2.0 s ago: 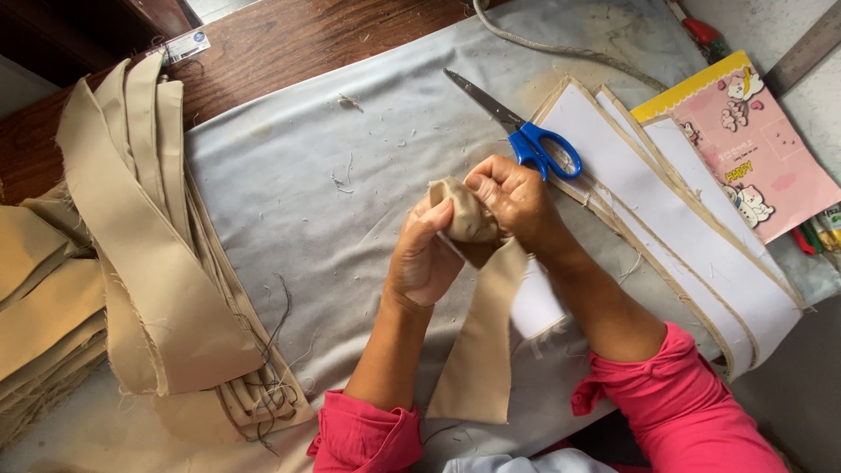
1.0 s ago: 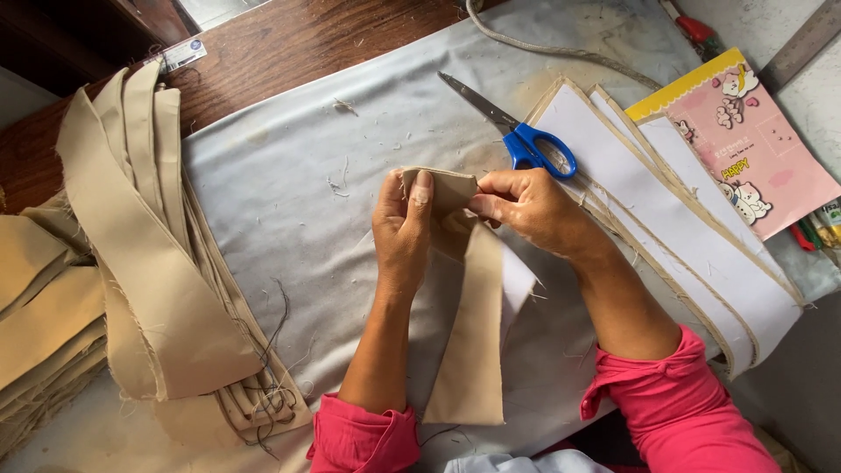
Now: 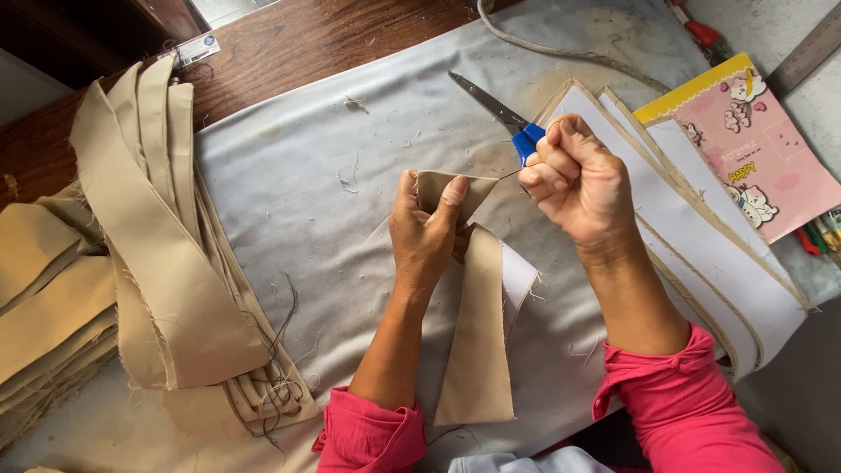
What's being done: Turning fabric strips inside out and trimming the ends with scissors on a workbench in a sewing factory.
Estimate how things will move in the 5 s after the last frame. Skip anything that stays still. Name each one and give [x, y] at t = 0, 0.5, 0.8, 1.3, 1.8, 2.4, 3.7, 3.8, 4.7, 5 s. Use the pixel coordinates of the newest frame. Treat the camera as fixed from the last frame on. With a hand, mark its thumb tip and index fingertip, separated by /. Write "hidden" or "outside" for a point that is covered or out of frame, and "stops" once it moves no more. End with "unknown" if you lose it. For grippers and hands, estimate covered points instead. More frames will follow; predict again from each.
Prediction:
beige fabric collar strip: [481, 269] [470, 269] [476, 264] [486, 261] [438, 226] [480, 257] [494, 238] [489, 238] [465, 206] [421, 238]
left hand: [461, 181]/[441, 191] [428, 173]/[439, 187] [383, 164]/[392, 151] [398, 167]/[374, 137] [390, 170]/[401, 170] [395, 177]/[405, 173] [463, 182]/[467, 184] [461, 175]/[466, 177] [455, 175]/[466, 201] [386, 163]/[386, 171]
right hand: [565, 125]/[558, 139] [557, 132]/[544, 123] [458, 238]/[454, 194] [482, 227]/[470, 189] [497, 216]/[472, 184] [467, 196]/[461, 198] [502, 142]/[490, 170] [495, 154]/[482, 176] [480, 188]/[476, 206] [456, 262]/[469, 275]

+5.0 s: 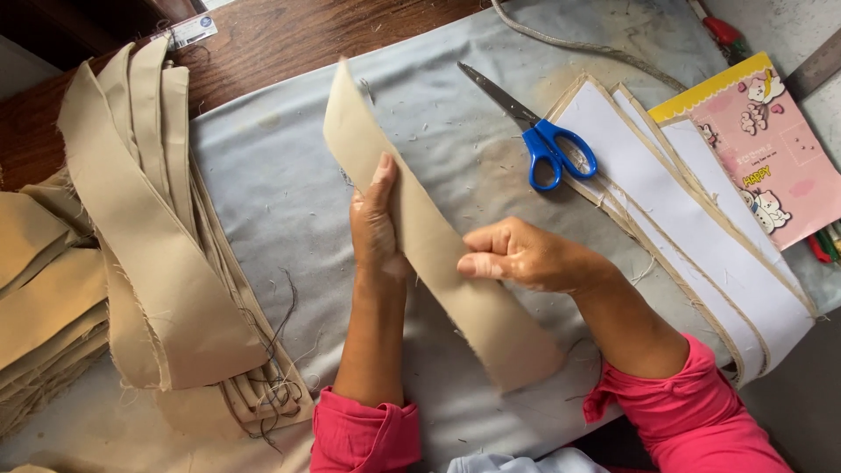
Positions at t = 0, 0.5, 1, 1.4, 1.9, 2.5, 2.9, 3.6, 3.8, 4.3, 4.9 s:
beige fabric collar strip: [427, 236] [441, 242] [443, 232] [435, 216] [416, 200] [424, 207] [434, 191] [395, 172] [402, 162] [367, 159] [391, 235]
left hand: [393, 157]/[392, 165] [409, 158]/[416, 158] [407, 158]/[411, 160] [406, 161]/[417, 151] [392, 157]/[413, 150] [403, 158]/[422, 155] [451, 165]/[463, 154] [418, 161]/[440, 153] [466, 174]/[473, 162] [437, 162]/[445, 156] [336, 161]/[349, 151]
right hand: [462, 263]/[476, 276] [449, 251]/[475, 274] [447, 239]/[457, 256] [446, 229]/[453, 246] [459, 225]/[465, 245] [456, 232]/[477, 244] [456, 206]/[469, 229] [465, 205]/[464, 224] [469, 191]/[469, 216] [480, 197]/[465, 206] [528, 353]/[506, 361]

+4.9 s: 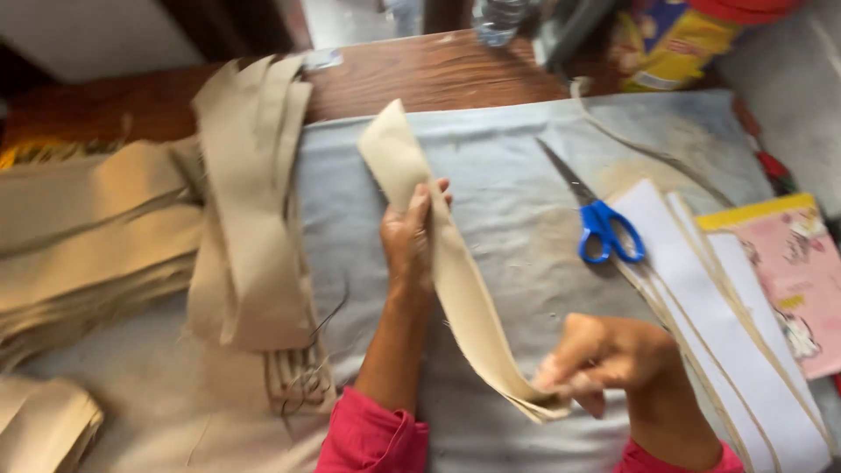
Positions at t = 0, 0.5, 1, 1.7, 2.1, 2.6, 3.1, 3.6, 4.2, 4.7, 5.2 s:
beige fabric collar strip: [449, 263] [475, 262] [480, 251] [293, 214] [237, 199] stops
white-lined beige collar strip: [716, 328] [716, 328] [716, 328] [716, 328] [716, 328] [716, 328] [754, 343] [751, 343] [625, 289] [556, 284] [510, 314]
left hand: [424, 188]/[434, 183] [457, 200]/[448, 179] [440, 187]/[456, 180] [419, 198]/[411, 181] [440, 199]/[454, 186] [521, 220]/[530, 213] [518, 222]/[527, 216] [517, 221]/[527, 215] [546, 231]/[562, 235] [493, 198]/[491, 202] [502, 217]/[492, 230]
right hand: [568, 392]/[542, 397] [500, 315]/[482, 278] [498, 300]/[482, 236] [264, 182]/[278, 93] [518, 234]/[507, 216] [693, 256]/[715, 236] [669, 257]/[689, 241] [711, 256]/[706, 256] [628, 216]/[622, 216] [530, 256]/[527, 243] [532, 256]/[512, 242]

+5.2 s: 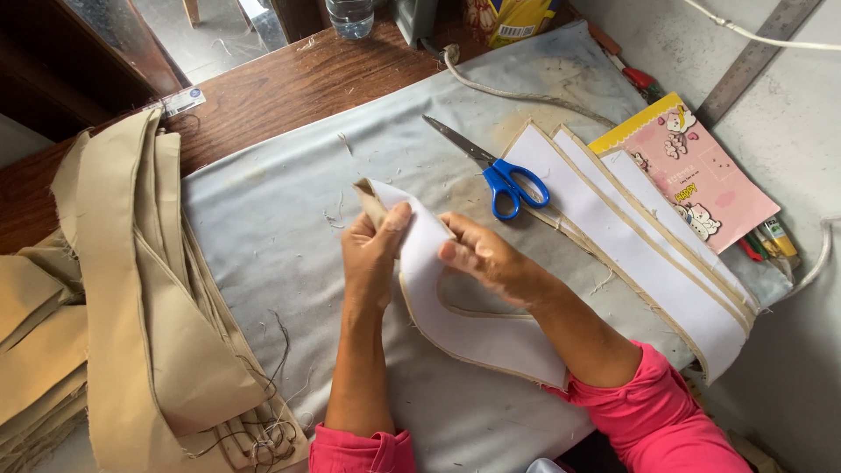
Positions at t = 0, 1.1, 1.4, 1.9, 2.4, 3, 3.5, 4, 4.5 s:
white-lined beige collar strip: [431, 305] [424, 300] [426, 299] [422, 299] [421, 298] [417, 308] [419, 316] [416, 315] [433, 317]
left hand: [404, 210]/[400, 224] [388, 203]/[410, 239] [373, 199]/[408, 232] [389, 208]/[407, 214] [414, 215]/[400, 211] [416, 205]/[414, 203] [421, 210]/[429, 218] [425, 209]/[428, 197] [448, 227]/[451, 206]
right hand: [433, 242]/[416, 232] [462, 210]/[436, 245] [435, 230]/[426, 246] [435, 231]/[428, 247] [431, 241]/[440, 259] [419, 234]/[427, 252] [433, 249]/[445, 275] [467, 194]/[433, 204] [460, 228]/[428, 239]

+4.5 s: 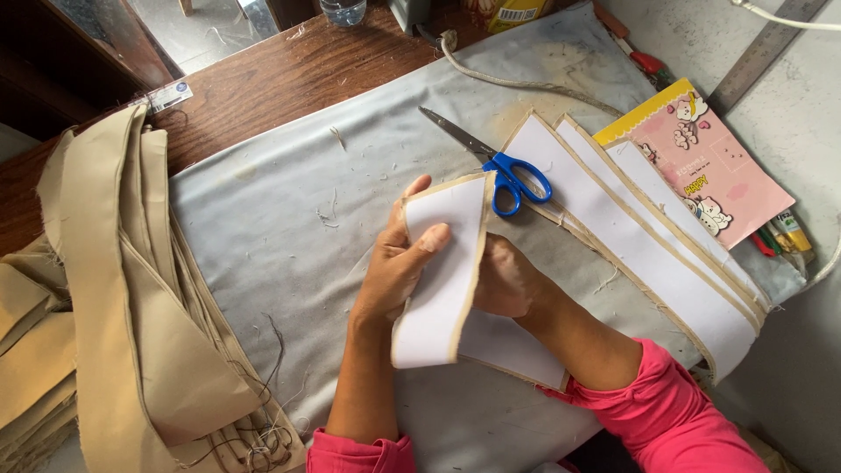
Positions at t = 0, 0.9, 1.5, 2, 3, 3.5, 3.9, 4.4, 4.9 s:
white-lined beige collar strip: [427, 328] [471, 324] [486, 319] [451, 313] [452, 315] [440, 325] [421, 336] [415, 339] [409, 345]
left hand: [445, 228]/[448, 205] [444, 221]/[459, 216] [446, 235]/[457, 230] [445, 238]/[438, 232] [416, 228]/[411, 224] [413, 234]/[406, 222] [431, 225]/[432, 210] [435, 220]/[435, 199] [446, 224]/[440, 214]
right hand: [458, 227]/[425, 239] [447, 218]/[453, 227] [454, 212]/[457, 227] [451, 213]/[459, 231] [452, 222]/[458, 236] [431, 247]/[437, 259] [456, 216]/[459, 193] [449, 219]/[457, 215] [484, 186]/[478, 203]

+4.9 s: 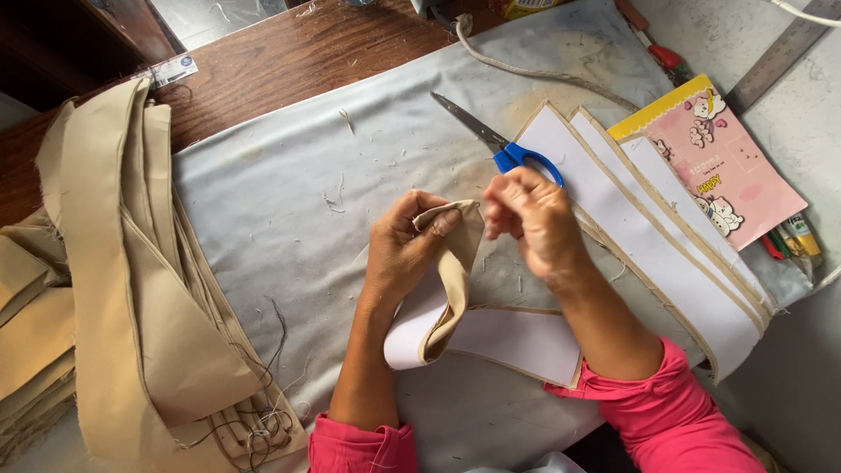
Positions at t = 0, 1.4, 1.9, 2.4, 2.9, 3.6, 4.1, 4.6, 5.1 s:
white-lined beige collar strip: [414, 335] [413, 340] [416, 346] [412, 345] [417, 352] [425, 379] stops
left hand: [456, 213]/[450, 203] [445, 208]/[442, 207] [462, 222]/[452, 226] [442, 206]/[436, 212] [473, 226]/[457, 231] [469, 234]/[471, 240] [483, 245]/[485, 227] [487, 232]/[493, 227] [457, 213]/[467, 227]
right hand: [496, 176]/[489, 194] [522, 171]/[518, 189] [550, 150]/[543, 142] [498, 203]/[481, 213] [514, 188]/[519, 205] [557, 173]/[565, 184] [511, 200]/[512, 220] [541, 177]/[548, 193] [526, 176]/[517, 159]

